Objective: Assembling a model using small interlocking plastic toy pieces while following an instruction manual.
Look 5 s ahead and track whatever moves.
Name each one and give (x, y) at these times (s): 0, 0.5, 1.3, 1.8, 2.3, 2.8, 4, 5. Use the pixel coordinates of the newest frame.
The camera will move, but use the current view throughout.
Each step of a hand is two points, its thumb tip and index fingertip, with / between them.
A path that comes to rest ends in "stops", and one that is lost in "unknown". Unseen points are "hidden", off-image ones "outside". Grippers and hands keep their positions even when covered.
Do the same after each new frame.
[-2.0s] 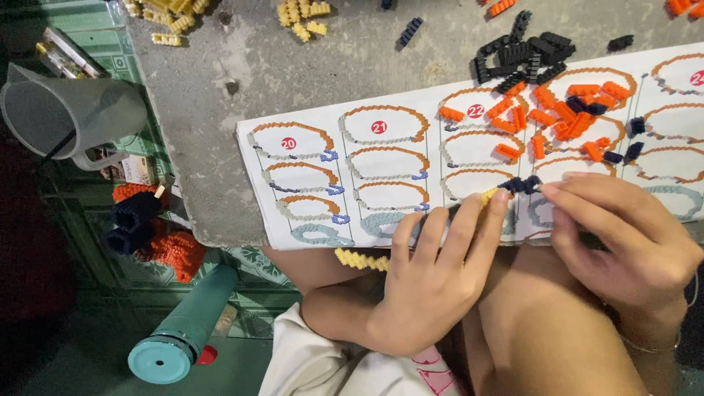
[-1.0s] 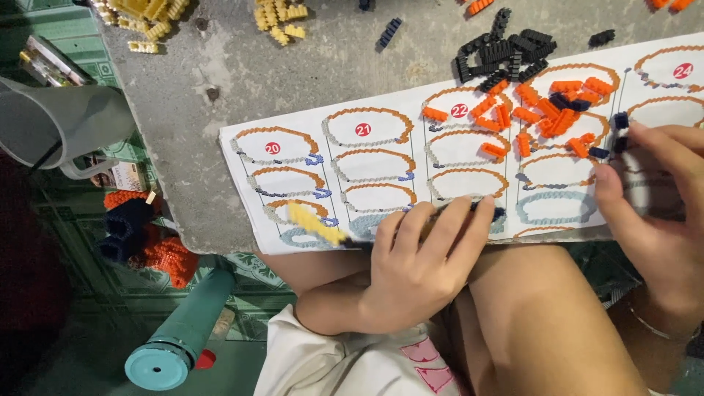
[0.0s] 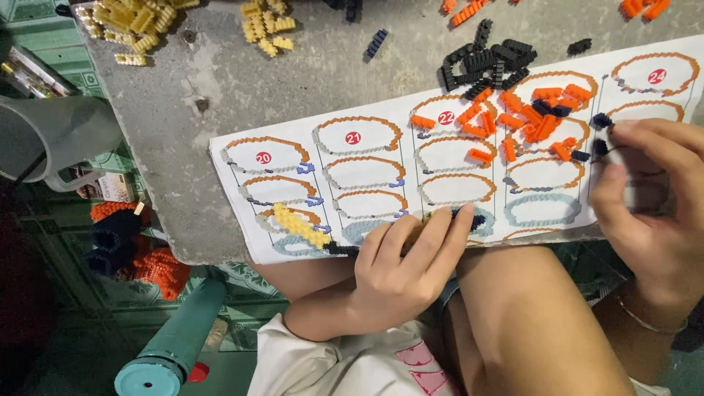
small navy toy block: (600, 147) (518, 207) (478, 217) (476, 218) (474, 220) hidden hidden hidden
left hand: (443, 224)/(464, 205) (456, 228)/(462, 203) (463, 225)/(460, 205) (462, 224)/(459, 205) (460, 225)/(459, 206) (452, 225)/(459, 211) (449, 232)/(468, 209) (446, 231)/(468, 210)
right hand: (607, 170)/(629, 129) (532, 209)/(536, 192) (498, 227)/(497, 211) (496, 231)/(495, 215) (501, 231)/(496, 218) (497, 224)/(514, 225) (585, 185)/(605, 144) (571, 194)/(611, 137)

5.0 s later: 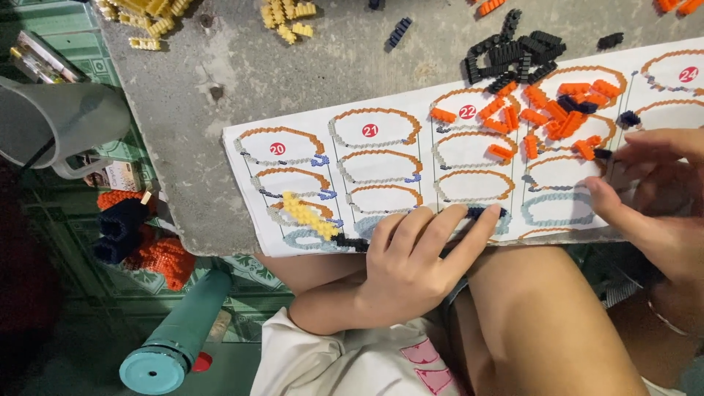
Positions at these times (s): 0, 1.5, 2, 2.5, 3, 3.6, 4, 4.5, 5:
yellow and black toy block chain: (361, 244) (349, 208) (349, 209) (345, 218) (350, 238) (346, 243) (349, 245) (351, 248) (356, 248)
small navy toy block: (603, 154) (475, 212) (472, 212) (470, 214) (480, 204) (480, 200) (478, 203) (475, 205) (482, 201)
left hand: (467, 226)/(491, 204) (442, 237)/(456, 224) (442, 240)/(455, 224) (442, 240)/(455, 224) (455, 232)/(467, 212) (460, 225)/(453, 216) (455, 229)/(471, 213) (459, 229)/(475, 215) (463, 232)/(488, 214)
right hand: (592, 192)/(637, 134) (510, 246)/(489, 221) (509, 246)/(481, 219) (509, 251)/(479, 216) (495, 225)/(496, 195) (538, 217)/(528, 189) (587, 217)/(561, 217) (579, 216)/(552, 211) (575, 214)/(550, 207)

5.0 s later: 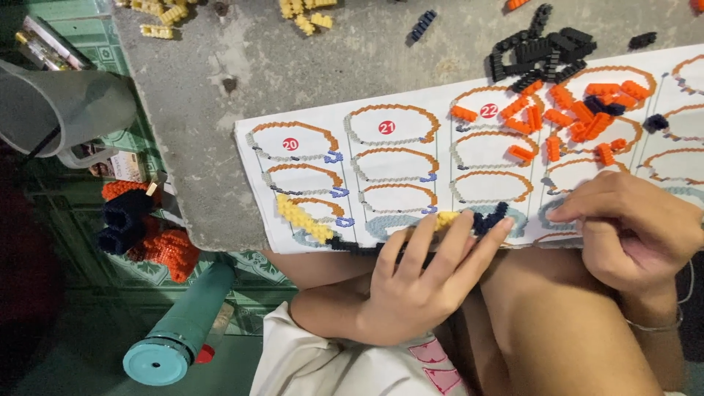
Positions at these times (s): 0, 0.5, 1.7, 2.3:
yellow and black toy block chain: (363, 250) (362, 250) (370, 226) (379, 154)
small navy toy block: (656, 123) (656, 123) (660, 123) (511, 213)
left hand: (474, 236)/(501, 219) (463, 229)/(502, 210) (483, 253)/(504, 216) (460, 252)/(470, 236)
right hand: (589, 220)/(563, 212) (592, 218)/(566, 211) (651, 144)/(676, 108) (526, 241)/(518, 219)

